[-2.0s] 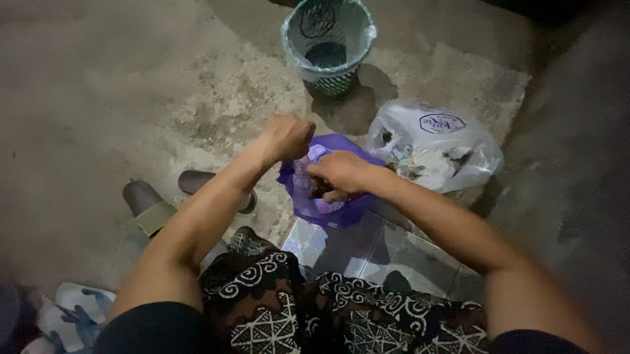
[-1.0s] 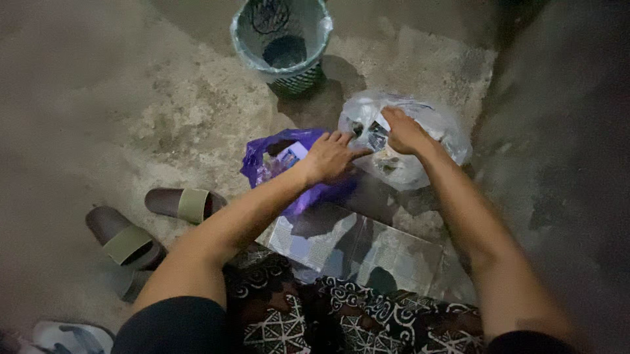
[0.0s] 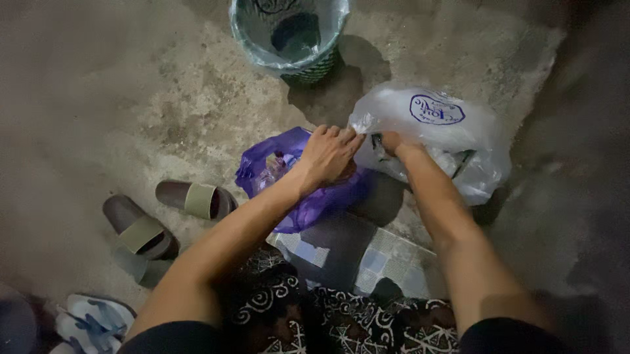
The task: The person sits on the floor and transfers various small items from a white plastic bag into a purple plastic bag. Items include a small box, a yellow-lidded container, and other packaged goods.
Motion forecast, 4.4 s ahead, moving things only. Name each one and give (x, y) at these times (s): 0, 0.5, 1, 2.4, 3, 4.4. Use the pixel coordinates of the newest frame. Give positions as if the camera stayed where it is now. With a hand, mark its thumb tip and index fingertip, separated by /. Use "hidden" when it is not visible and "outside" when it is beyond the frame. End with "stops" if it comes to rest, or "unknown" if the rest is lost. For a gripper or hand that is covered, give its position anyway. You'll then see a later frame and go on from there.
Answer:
purple plastic bag: (300, 182) (300, 182) (300, 182) (290, 191) (298, 185) (298, 191)
white plastic bag with logo: (430, 142) (425, 145) (422, 143) (411, 175) (411, 175) (431, 152)
left hand: (349, 164)/(362, 132) (346, 175)/(359, 143) (345, 176)/(361, 147) (237, 164)/(237, 132) (240, 162)/(241, 131) (389, 173)/(387, 136)
right hand: (384, 143)/(382, 129) (379, 139)/(383, 126) (380, 139)/(389, 127) (282, 196)/(282, 162) (314, 136)/(321, 123) (416, 152)/(402, 131)

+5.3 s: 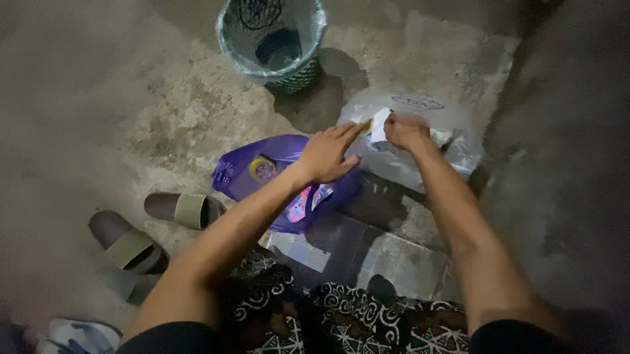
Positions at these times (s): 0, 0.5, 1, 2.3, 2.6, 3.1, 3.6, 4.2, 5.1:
white paper sheet: (380, 126) (405, 130) (337, 141) (293, 161) stops
left hand: (357, 160)/(366, 120) (334, 155)/(341, 114) (239, 164)/(232, 118) (361, 170)/(370, 143) (373, 169)/(390, 138) (362, 161)/(371, 126) (355, 165)/(363, 131) (349, 169)/(358, 134) (349, 174)/(357, 141)
right hand: (391, 122)/(394, 125) (417, 137)/(417, 141) (356, 142)/(344, 142) (432, 115)/(425, 80) (419, 134)/(411, 115) (402, 139)/(394, 128) (376, 130)/(376, 122) (378, 131)/(378, 123) (372, 148)/(372, 142)

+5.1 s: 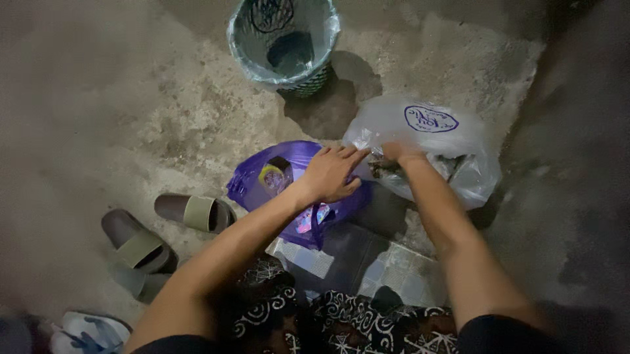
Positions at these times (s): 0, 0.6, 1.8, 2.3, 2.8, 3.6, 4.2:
purple plastic bag: (297, 193) (297, 193) (297, 195) (292, 202) stops
white plastic bag with logo: (423, 150) (420, 151) (420, 174) (420, 174) (420, 174) (418, 168) (414, 169)
small clear plastic wrapper: hidden (391, 153) (305, 163) (312, 175) hidden hidden hidden
left hand: (356, 182)/(366, 149) (354, 182)/(366, 150) (234, 177)/(231, 134) (238, 168)/(227, 128) (360, 189)/(376, 159) (364, 201)/(372, 172) (354, 201)/(363, 176)
right hand: (381, 152)/(382, 145) (391, 152)/(392, 146) (317, 161)/(323, 153) (322, 157)/(324, 151) (407, 172)/(407, 172) (397, 174)/(384, 163) (397, 175)/(385, 166)

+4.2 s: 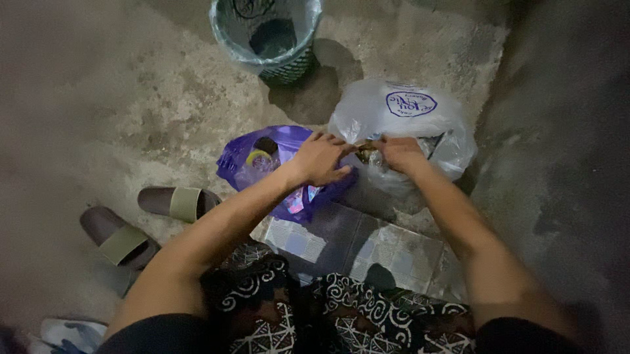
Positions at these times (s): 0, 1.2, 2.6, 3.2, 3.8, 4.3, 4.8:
white plastic bag with logo: (403, 136) (384, 143) (384, 143) (384, 143) (400, 137) (402, 132) (400, 132)
stained translucent plastic pouch: (396, 157) (405, 135) (266, 158) (266, 168) stops
left hand: (347, 173)/(355, 148) (271, 141)/(270, 107) (228, 137)/(225, 105) (261, 134)/(248, 97) (364, 173)/(371, 143) (364, 171)/(369, 132) (360, 172)/(362, 140)
right hand: (385, 153)/(373, 145) (436, 112)/(438, 107) (276, 133)/(277, 130) (388, 120)/(389, 128) (427, 127)/(418, 112) (421, 137)/(421, 132) (409, 139)/(414, 136)

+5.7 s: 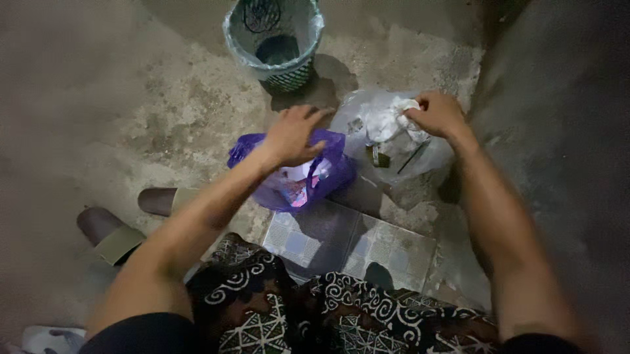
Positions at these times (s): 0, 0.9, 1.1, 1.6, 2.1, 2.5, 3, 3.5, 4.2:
white plastic bag with logo: (392, 136) (392, 136) (392, 136) (392, 136) (392, 136) (408, 132) (413, 125) (414, 127) (419, 132)
large crumpled white tissue: (390, 120) (284, 173) (277, 178) (274, 152) stops
left hand: (324, 145)/(330, 108) (247, 160)/(246, 127) (247, 160)/(249, 128) (239, 139)/(237, 109) (273, 134)/(265, 105) (377, 165)/(384, 140) (369, 152)/(371, 118) (366, 152)/(370, 116) (371, 151)/(383, 118)
right hand: (407, 114)/(419, 111) (298, 159)/(298, 146) (279, 163)/(278, 153) (308, 131)/(303, 118) (417, 142)/(418, 148) (428, 117)/(425, 98) (391, 154)/(389, 145) (410, 151)/(412, 145) (411, 156)/(415, 154)

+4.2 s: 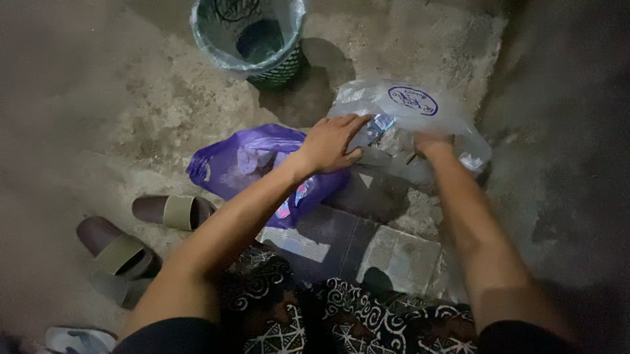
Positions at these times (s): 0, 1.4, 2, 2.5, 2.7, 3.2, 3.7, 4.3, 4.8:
purple plastic bag: (266, 172) (275, 177) (275, 179) (271, 175) (271, 175) (271, 175) (271, 175) (271, 175) (274, 183)
white plastic bag with logo: (411, 133) (356, 193) (356, 193) (396, 138) (397, 128) (403, 130) (404, 133) (392, 151) (392, 151)
crumpled white tissue: (429, 138) (261, 180) (282, 160) (282, 160) (282, 160) (282, 160) (282, 160) hidden hidden
small crumpled white tissue: hidden hidden hidden hidden (403, 93) (399, 109) (396, 122) (380, 156) (243, 190)
left hand: (358, 152)/(370, 114) (211, 154)/(206, 125) (241, 146)/(230, 113) (357, 165)/(369, 133) (362, 155)/(368, 124) (352, 156)/(356, 116) (345, 158)/(348, 126) (287, 161)/(290, 116) (201, 169)/(199, 136)
right hand: (415, 141)/(419, 138) (265, 180)/(269, 177) (342, 116)/(344, 120) (428, 104)/(422, 90) (417, 119)/(404, 108) (392, 122)/(388, 113) (381, 122)/(381, 121) (382, 139)/(371, 146) (268, 192)/(242, 183)

